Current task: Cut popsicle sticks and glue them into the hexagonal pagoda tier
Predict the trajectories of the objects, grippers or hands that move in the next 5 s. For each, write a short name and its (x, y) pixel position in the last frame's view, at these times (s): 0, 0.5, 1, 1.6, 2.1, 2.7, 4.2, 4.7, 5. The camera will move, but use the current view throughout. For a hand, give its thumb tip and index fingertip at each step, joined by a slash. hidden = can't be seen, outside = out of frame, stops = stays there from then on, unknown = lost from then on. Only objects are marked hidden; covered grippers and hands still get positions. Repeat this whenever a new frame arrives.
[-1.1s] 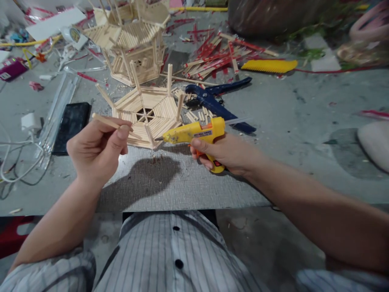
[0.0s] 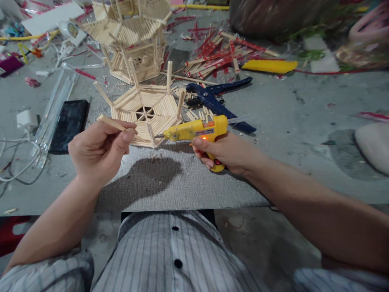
yellow hot glue gun: (204, 132) (224, 121) (305, 77) (293, 86) (284, 95) (272, 106) stops
thin wooden stick: (115, 124) (107, 114) (126, 90) (149, 110) hidden hidden (163, 135) stops
left hand: (131, 136)/(134, 131) (119, 122)/(122, 114) (137, 99)/(130, 97) (167, 109)/(158, 107) (172, 123)/(159, 123) (169, 128)/(161, 125) unknown
right hand: (187, 141)/(197, 151) (214, 125)/(206, 140) (276, 95)/(292, 91) (274, 102)/(294, 96) unknown

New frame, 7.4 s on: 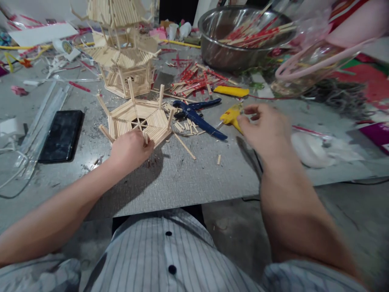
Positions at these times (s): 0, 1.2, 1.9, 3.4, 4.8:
yellow hot glue gun: (234, 117) (285, 75) hidden (197, 136) (194, 140)
right hand: (237, 119)/(241, 112) (258, 98)/(254, 89) unknown

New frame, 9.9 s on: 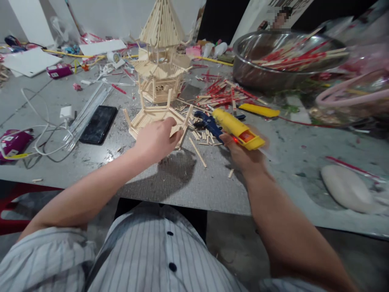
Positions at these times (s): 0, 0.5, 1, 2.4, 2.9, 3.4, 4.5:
yellow hot glue gun: (238, 131) (235, 132) (233, 135) (209, 151) (224, 138) (200, 152) (237, 137)
hexagonal wooden pagoda tier: (156, 125) (154, 126) (150, 135) hidden hidden hidden (155, 131)
left hand: (179, 133)/(173, 129) (165, 136)/(162, 141) (154, 147)/(154, 154) unknown
right hand: (220, 133)/(226, 132) (216, 137)/(221, 136) (216, 139)/(219, 140) (198, 154)/(203, 148) (212, 142)/(217, 136) (198, 152)/(198, 146) (217, 138)/(227, 138)

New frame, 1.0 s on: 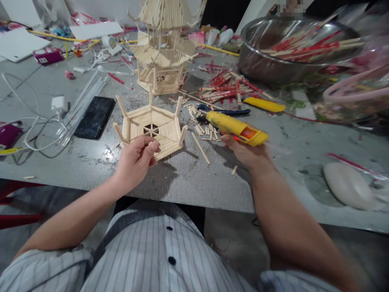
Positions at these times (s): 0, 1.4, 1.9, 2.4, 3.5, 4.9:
yellow hot glue gun: (238, 130) (213, 146) (228, 133) (202, 148) (242, 132) hidden
right hand: (221, 135)/(223, 135) (201, 150)/(206, 143) (216, 137)/(221, 131) (201, 148)/(201, 142) (221, 133)/(231, 133) unknown

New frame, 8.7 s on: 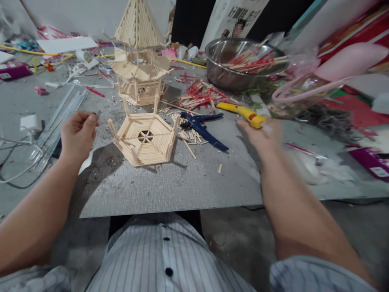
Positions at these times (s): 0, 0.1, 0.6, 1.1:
yellow hot glue gun: hidden (250, 122) (244, 130) (246, 136)
left hand: (99, 116)/(97, 120) (98, 118)/(95, 123) (106, 127)/(106, 130) (112, 134)/(113, 134)

